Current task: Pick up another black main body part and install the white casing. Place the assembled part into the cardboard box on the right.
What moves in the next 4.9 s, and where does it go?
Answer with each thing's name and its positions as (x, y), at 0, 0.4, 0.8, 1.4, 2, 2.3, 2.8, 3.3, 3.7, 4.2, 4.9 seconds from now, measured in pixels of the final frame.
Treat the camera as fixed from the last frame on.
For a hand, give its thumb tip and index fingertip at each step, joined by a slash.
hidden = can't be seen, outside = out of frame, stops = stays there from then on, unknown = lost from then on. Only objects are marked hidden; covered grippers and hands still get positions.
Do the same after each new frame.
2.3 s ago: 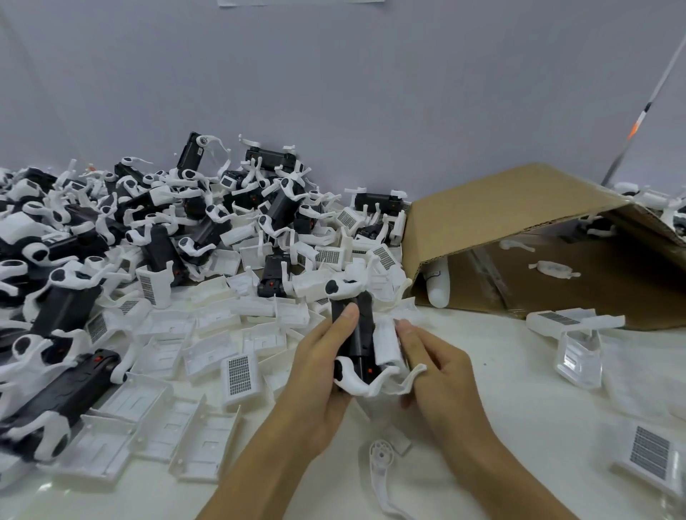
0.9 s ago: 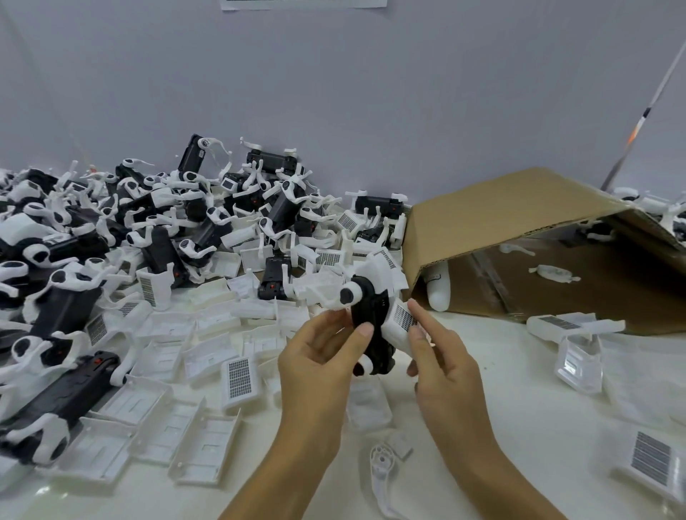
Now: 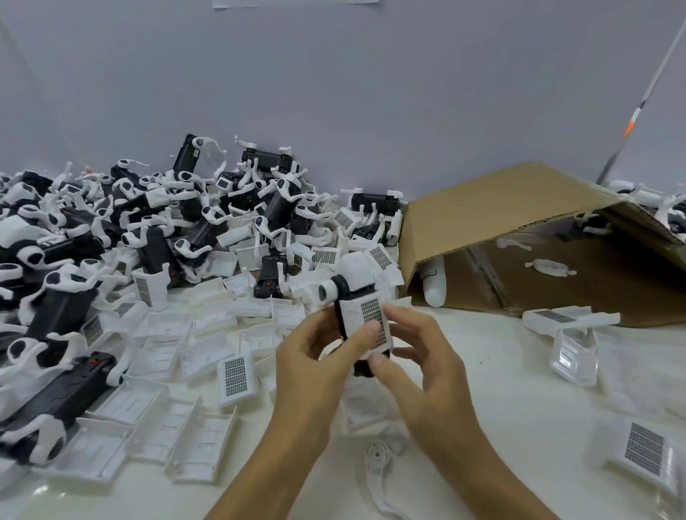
black robot dog body with white legs: (359, 319) (382, 324) (389, 322) (391, 321) (375, 319) (381, 329) (374, 323) (416, 319) outside (629, 190) (629, 190)
white casing with grid pattern: (367, 323) (385, 328) (395, 341) (401, 337) (382, 317) (384, 332) (370, 323) (400, 298) (673, 64) hidden hidden
left hand: (377, 326)/(366, 302) (386, 323)/(385, 302) (393, 325)/(393, 301) (375, 325)/(385, 300) (389, 324)/(376, 305) (379, 323)/(382, 307) (368, 318)/(362, 302) (364, 333)/(371, 333) (360, 338)/(360, 349) (345, 321)/(351, 329) (247, 265)/(246, 271)
right hand: (374, 354)/(379, 312) (408, 322)/(375, 336) (403, 320)/(388, 347) (422, 317)/(417, 303) (388, 336)/(398, 288) (399, 325)/(375, 333) (384, 336)/(372, 315) (404, 301)/(427, 328) outside/(659, 98) (426, 328)/(414, 352) (416, 327)/(410, 353)

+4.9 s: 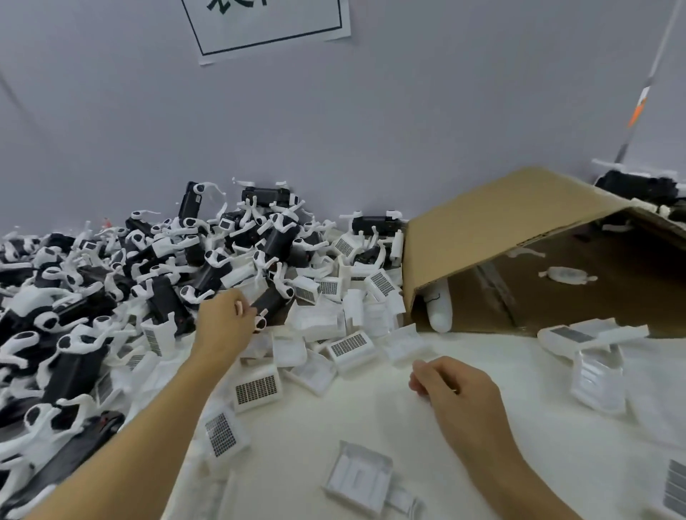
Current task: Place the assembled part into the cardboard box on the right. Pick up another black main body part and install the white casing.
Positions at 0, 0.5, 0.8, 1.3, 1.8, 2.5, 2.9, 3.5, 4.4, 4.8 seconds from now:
black robot dog body with white legs: (266, 303) (339, 316) (388, 348) (376, 360) (370, 354) (403, 385) (367, 358) (369, 359) (370, 359) (366, 369)
left hand: (248, 306)/(246, 313) (281, 285)/(285, 283) (384, 340)/(394, 350) (374, 353)/(390, 353) (393, 372)/(389, 350) (391, 406)/(375, 345) (374, 357)/(363, 340) (353, 350)/(399, 347) (348, 349)/(392, 348) (376, 354)/(389, 356)
right hand: (418, 361)/(414, 390) (398, 368)/(380, 379) (379, 399)/(403, 330) (366, 417)/(393, 374) (372, 415)/(402, 334) (394, 404)/(415, 366) (471, 361)/(417, 380) (378, 396)/(379, 369) (382, 426)/(377, 377) (455, 353)/(395, 368)

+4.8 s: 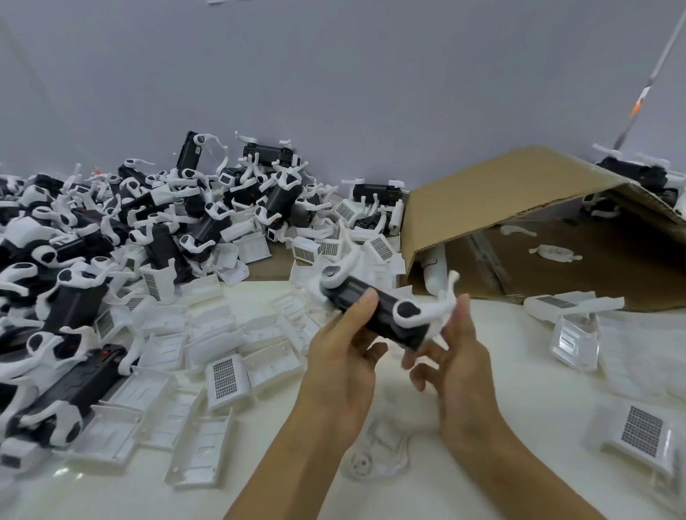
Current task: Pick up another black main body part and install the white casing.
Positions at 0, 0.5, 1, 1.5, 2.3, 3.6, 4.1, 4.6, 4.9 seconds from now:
black robot dog body with white legs: (373, 309) (311, 291) (392, 321) (375, 314) (373, 314) (399, 325) (448, 314) (670, 156) (670, 156)
white casing with grid pattern: hidden (412, 350) (411, 322) (396, 326) (393, 313) (399, 324) (437, 294) hidden hidden
left hand: (383, 297)/(394, 301) (308, 292)/(301, 285) (397, 307)/(402, 294) (391, 332)/(392, 301) (362, 304)/(385, 292) (403, 319)/(399, 297) (337, 291)/(349, 318) (363, 307)/(366, 327) (321, 292)/(329, 309)
right hand: (459, 296)/(397, 314) (392, 357)/(391, 341) (425, 311)/(404, 312) (387, 339)/(379, 311) (387, 338)/(388, 313) (415, 317)/(397, 309) (435, 311)/(453, 315) (513, 193)/(505, 187) (402, 321)/(393, 326)

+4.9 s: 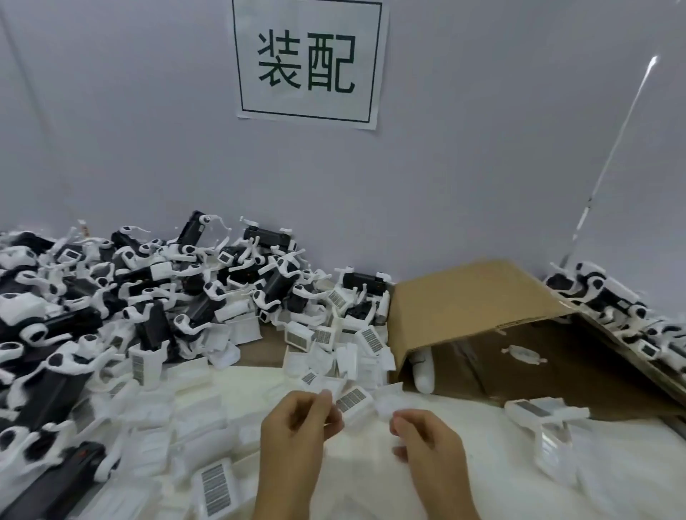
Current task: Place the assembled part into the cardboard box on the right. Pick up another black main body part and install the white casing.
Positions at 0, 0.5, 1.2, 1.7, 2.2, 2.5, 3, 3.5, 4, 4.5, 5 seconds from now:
black robot dog body with white legs: (279, 284) (277, 283) (391, 366) (342, 403) (343, 415) (346, 415) (370, 435) (379, 442) (347, 421) (338, 416) (335, 414)
left hand: (322, 393)/(329, 412) (264, 309)/(264, 274) (357, 406)/(375, 413) (338, 406)/(348, 408) (361, 418)/(356, 412) (369, 432)/(352, 400) (338, 454)/(360, 401) (372, 476)/(380, 424) (326, 401)/(359, 396) (324, 405)/(357, 410) (317, 403)/(354, 411)
right hand: (394, 424)/(387, 430) (372, 429)/(373, 442) (423, 399)/(405, 377) (333, 482)/(359, 410) (329, 480)/(347, 426) (338, 481)/(358, 398) (350, 469)/(381, 411) (427, 402)/(379, 439) (336, 516)/(352, 434) (330, 484)/(349, 462) (330, 485)/(342, 450)

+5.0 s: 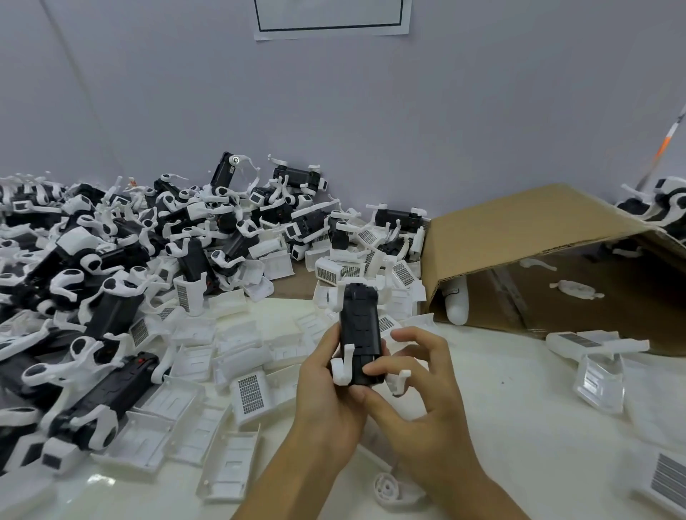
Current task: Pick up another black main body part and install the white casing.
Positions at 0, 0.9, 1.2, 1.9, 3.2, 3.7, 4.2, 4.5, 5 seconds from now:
black robot dog body with white legs: (361, 333) (305, 322) (393, 364) (385, 366) (378, 349) (384, 342) (400, 344) (399, 340) (470, 308)
white casing with grid pattern: hidden (405, 392) (429, 348) (413, 354) (395, 347) (390, 347) (404, 346) (399, 342) (458, 292)
left hand: (344, 323)/(380, 331) (314, 308)/(315, 299) (378, 348)/(393, 329) (392, 332)/(403, 341) (373, 333)/(393, 328) (388, 334)/(394, 319) (394, 333)/(409, 320) (405, 336)/(399, 321) (352, 326)/(367, 335)
right hand: (355, 392)/(365, 361) (372, 398)/(395, 385) (419, 343)/(419, 324) (388, 374)/(397, 326) (391, 362)/(406, 326) (402, 341)/(397, 326) (416, 343)/(397, 337) (410, 346)/(396, 324) (481, 300)/(489, 317)

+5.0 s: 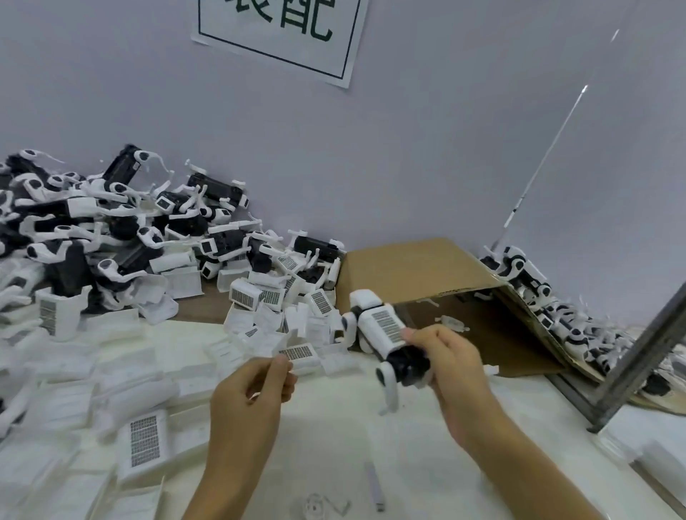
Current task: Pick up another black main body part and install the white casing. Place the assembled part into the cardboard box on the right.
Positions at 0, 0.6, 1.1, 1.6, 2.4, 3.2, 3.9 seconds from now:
black robot dog body with white legs: (387, 340) (500, 262) stops
black robot dog body with white legs: (225, 243) (225, 243) (225, 243) (249, 244) (294, 368) (268, 348) (300, 377)
left hand: (280, 356)/(298, 367) (286, 360)/(299, 376) (260, 291)/(253, 276) (270, 269)/(281, 252) (288, 352)/(310, 350) (264, 370)/(267, 323) (301, 400)/(291, 353)
right hand: (400, 334)/(407, 350) (423, 322)/(418, 313) (311, 379)/(306, 392) (317, 373)/(313, 393) (333, 356)/(312, 370) (281, 410)/(323, 326) (342, 362)/(321, 378)

